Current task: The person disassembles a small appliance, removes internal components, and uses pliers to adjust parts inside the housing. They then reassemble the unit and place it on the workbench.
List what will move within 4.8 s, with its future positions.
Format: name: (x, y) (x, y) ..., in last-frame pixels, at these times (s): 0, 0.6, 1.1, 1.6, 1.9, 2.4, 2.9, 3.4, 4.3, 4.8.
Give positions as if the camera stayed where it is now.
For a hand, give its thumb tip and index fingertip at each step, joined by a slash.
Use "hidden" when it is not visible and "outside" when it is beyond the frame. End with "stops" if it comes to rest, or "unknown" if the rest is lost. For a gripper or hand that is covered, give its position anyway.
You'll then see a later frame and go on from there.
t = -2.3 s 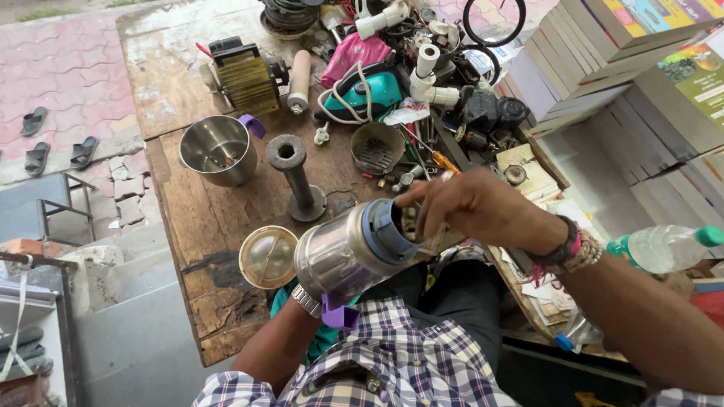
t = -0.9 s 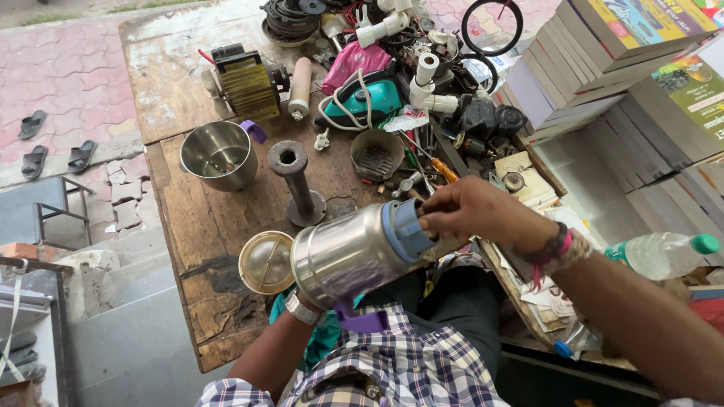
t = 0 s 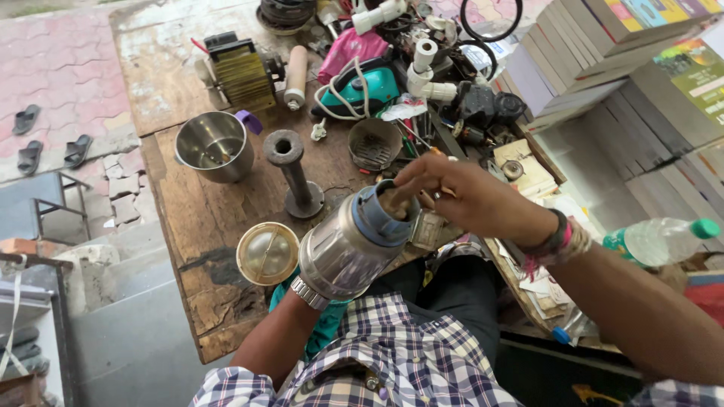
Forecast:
left hand: (392, 238)/(393, 203) (389, 244)/(393, 210) (396, 249)/(402, 216) (374, 233)/(386, 210) (364, 221)/(388, 210) (382, 234)/(390, 206) (386, 232)/(389, 203) (397, 236)/(402, 203) (390, 238)/(393, 211) (387, 226)/(389, 202)
right hand: (440, 196)/(410, 181) (413, 218)/(417, 203) (413, 213)/(416, 207) (404, 209)/(410, 194) (398, 212)/(420, 205) (405, 204)/(404, 195) (414, 198)/(405, 192) (413, 201)/(409, 193) (408, 211)/(399, 211) (402, 207)/(403, 206)

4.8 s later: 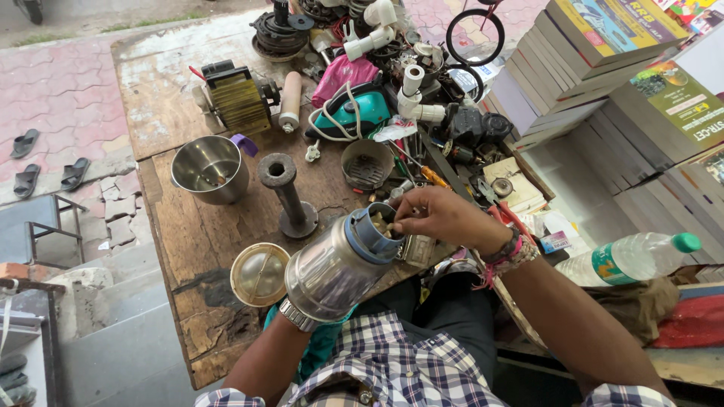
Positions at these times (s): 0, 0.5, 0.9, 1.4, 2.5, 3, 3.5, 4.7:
left hand: (380, 244)/(382, 221) (365, 246)/(362, 229) (357, 246)/(355, 231) (379, 253)/(378, 230) (357, 240)/(354, 229) (347, 240)/(349, 231) (351, 241)/(352, 234) (331, 245)/(360, 241)
right hand: (393, 226)/(395, 225) (401, 239)/(391, 226) (398, 228)/(400, 219) (395, 234)/(391, 237) (406, 224)/(408, 217) (404, 227)/(397, 216) (405, 227)/(401, 216) (403, 237)/(390, 222)

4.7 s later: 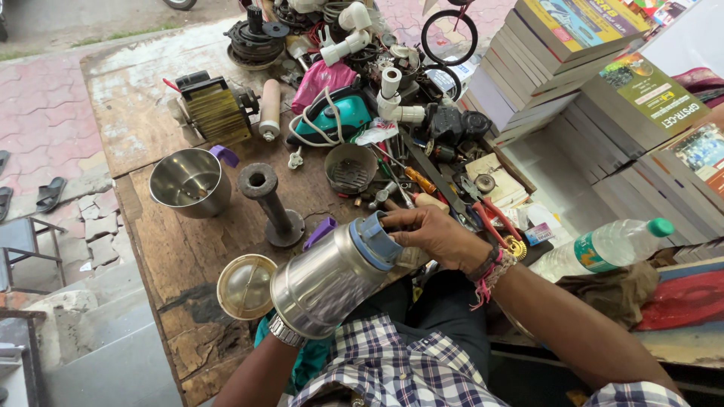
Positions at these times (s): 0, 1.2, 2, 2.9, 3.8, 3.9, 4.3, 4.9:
steel mixer jar with blue base: (333, 277) (313, 263) (392, 249) (353, 255) (322, 306) (323, 307) (322, 300) (328, 295)
left hand: (320, 251)/(348, 245) (314, 278)/(313, 262) (373, 297)/(365, 278) (367, 269)/(374, 243) (341, 313)/(338, 290) (341, 312)/(338, 289) (345, 302)/(342, 276) (342, 302)/(340, 271)
right hand: (390, 239)/(376, 225) (366, 215)/(355, 212) (394, 204)/(363, 202) (402, 201)/(383, 205) (380, 269)/(377, 263) (383, 273)/(383, 262) (391, 270)/(392, 259) (382, 266)/(369, 227)

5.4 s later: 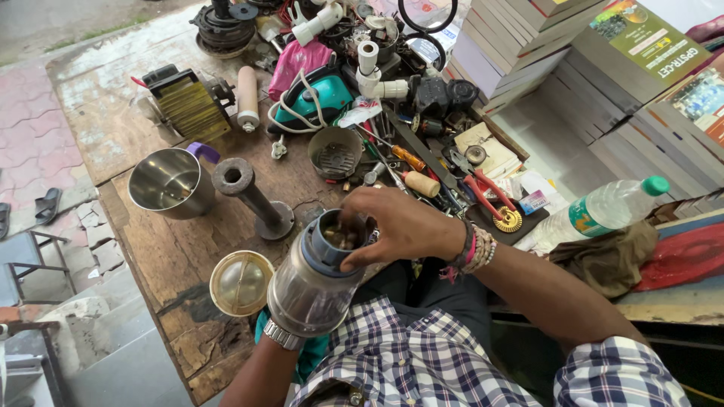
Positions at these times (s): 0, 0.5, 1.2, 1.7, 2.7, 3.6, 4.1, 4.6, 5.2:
small beige toothed coupler: (340, 235) (340, 240) (338, 237) (334, 235) (342, 227) (355, 232) (361, 235) (350, 232) (381, 194)
left hand: (339, 262)/(342, 230) (354, 277)/(346, 232) (356, 269)/(349, 225) (350, 272)/(345, 227) (339, 256)/(343, 220) (348, 262)/(351, 221) (351, 262)/(352, 223) (350, 263)/(351, 224) (341, 248)/(341, 217)
right hand: (349, 270)/(356, 228) (361, 266)/(330, 223) (355, 266)/(331, 208) (351, 265)/(324, 207) (363, 258)/(336, 190) (357, 212)/(350, 197) (363, 201)/(364, 189) (360, 217)/(355, 198) (385, 211)/(380, 192)

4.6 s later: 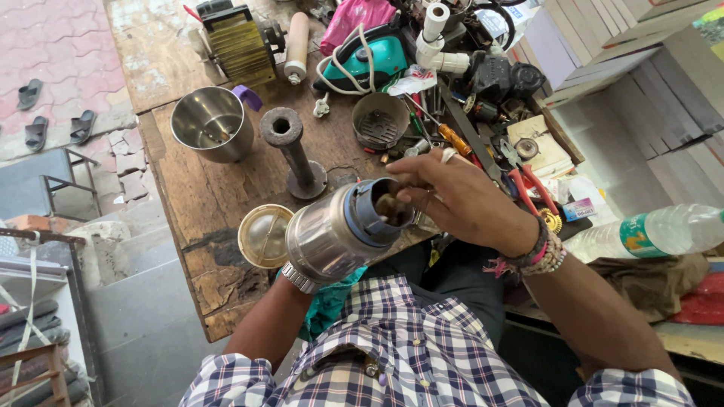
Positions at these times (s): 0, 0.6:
small beige toothed coupler: (391, 206) (429, 173)
left hand: (381, 237)/(387, 198) (374, 221)/(377, 188)
right hand: (405, 192)/(403, 171) (430, 191)/(429, 170)

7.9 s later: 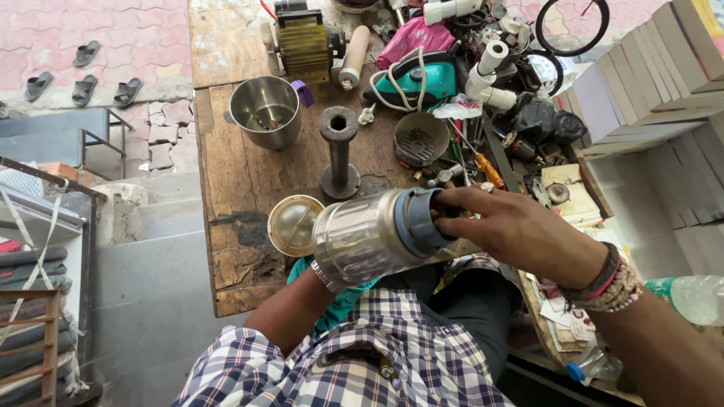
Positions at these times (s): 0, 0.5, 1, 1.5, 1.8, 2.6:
right hand: (473, 237)/(446, 228) (501, 207)/(478, 174) (492, 206)/(471, 170) (486, 203)/(468, 171) (471, 206)/(459, 186) (450, 227)/(445, 223)

